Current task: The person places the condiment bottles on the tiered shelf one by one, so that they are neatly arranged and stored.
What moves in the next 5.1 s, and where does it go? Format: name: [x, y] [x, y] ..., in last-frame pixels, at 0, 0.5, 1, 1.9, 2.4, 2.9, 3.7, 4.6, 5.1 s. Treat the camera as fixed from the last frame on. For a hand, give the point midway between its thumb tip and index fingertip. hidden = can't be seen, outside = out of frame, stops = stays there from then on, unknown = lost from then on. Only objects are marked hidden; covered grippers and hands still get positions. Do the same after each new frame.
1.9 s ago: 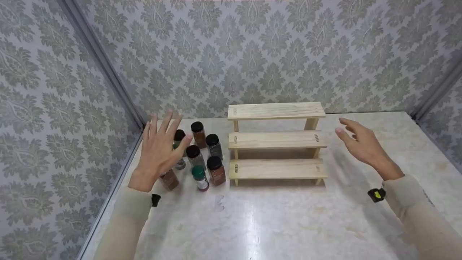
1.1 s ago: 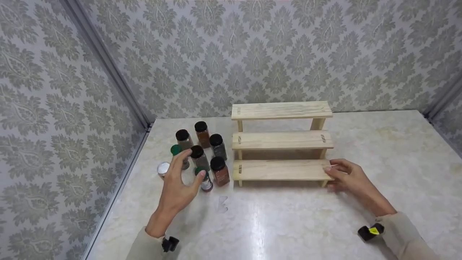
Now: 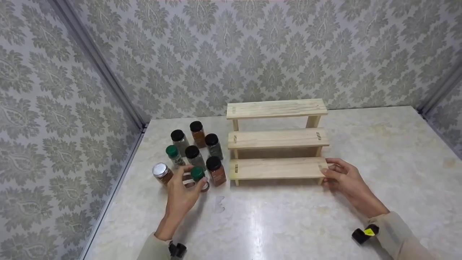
small green-capped bottle of red spice: [200, 179] [196, 173] [192, 150] [219, 109] [233, 94] [247, 95] stops
left hand: [197, 171] [194, 166] [187, 141] [214, 98] [228, 82] [243, 83] [237, 82] [214, 143] [211, 160]

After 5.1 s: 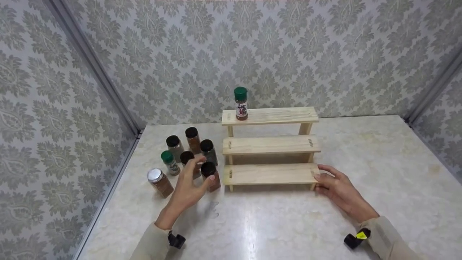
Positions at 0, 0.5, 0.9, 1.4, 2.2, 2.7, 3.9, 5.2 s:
black-capped jar of red spice: [212, 177] [211, 177] [210, 173] [211, 154] [239, 117] [263, 102] [267, 102] [264, 103]
left hand: [206, 166] [206, 168] [205, 163] [206, 144] [235, 104] [260, 89] [262, 87] [256, 85]

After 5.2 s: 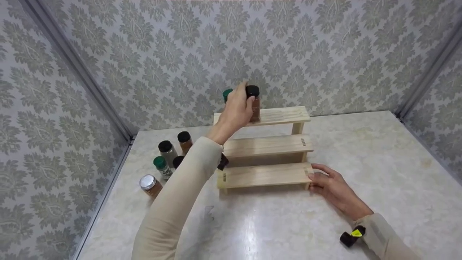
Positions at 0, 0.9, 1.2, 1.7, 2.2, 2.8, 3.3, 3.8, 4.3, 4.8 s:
silver-capped jar of brown spice: [152, 188] [152, 188] [152, 188] [151, 193] [152, 191] [146, 171] [163, 152] [186, 139] [214, 127] [240, 112]
left hand: [246, 86] [189, 120] [169, 156] [147, 179] [146, 181] [140, 161] [157, 139] [181, 125] [210, 112] [238, 99]

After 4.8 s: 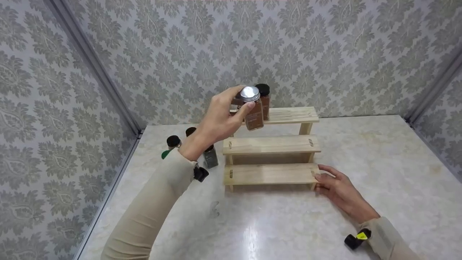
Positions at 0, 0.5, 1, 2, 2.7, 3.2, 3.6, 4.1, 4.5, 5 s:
silver-capped jar of brown spice: [253, 108] [277, 104] [290, 100] [294, 99] [294, 99] [286, 102] stops
left hand: [249, 97] [276, 91] [289, 89] [285, 88] [288, 89] [282, 90] [241, 102] [200, 134] [188, 150] [186, 155]

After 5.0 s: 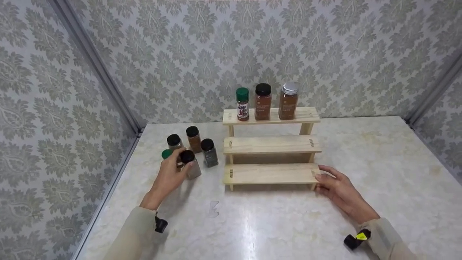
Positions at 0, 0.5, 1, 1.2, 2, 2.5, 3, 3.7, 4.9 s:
black-capped jar of pale gray spice: [191, 165] [190, 163] [195, 150] [203, 144] [249, 114] [286, 95] [314, 82] [322, 90] hidden
left hand: [187, 154] [184, 151] [189, 138] [199, 133] [246, 101] [288, 80] [317, 67] [321, 76] [316, 90]

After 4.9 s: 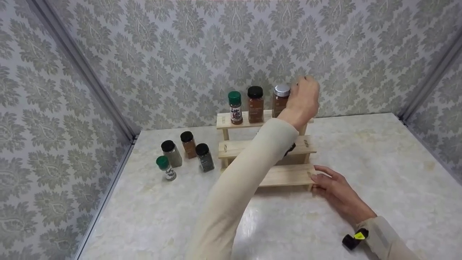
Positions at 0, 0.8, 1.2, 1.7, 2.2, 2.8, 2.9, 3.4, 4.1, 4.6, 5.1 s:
small green-capped bottle of gray seasoning: [166, 168] [166, 168] [166, 168] [166, 168] [166, 168] [166, 168] [166, 168] [161, 171] [159, 159] [178, 146] [230, 132]
left hand: [308, 91] [274, 87] [239, 92] [194, 114] [174, 130] [162, 145] [161, 148] [162, 154] [160, 149] [190, 128] [233, 117]

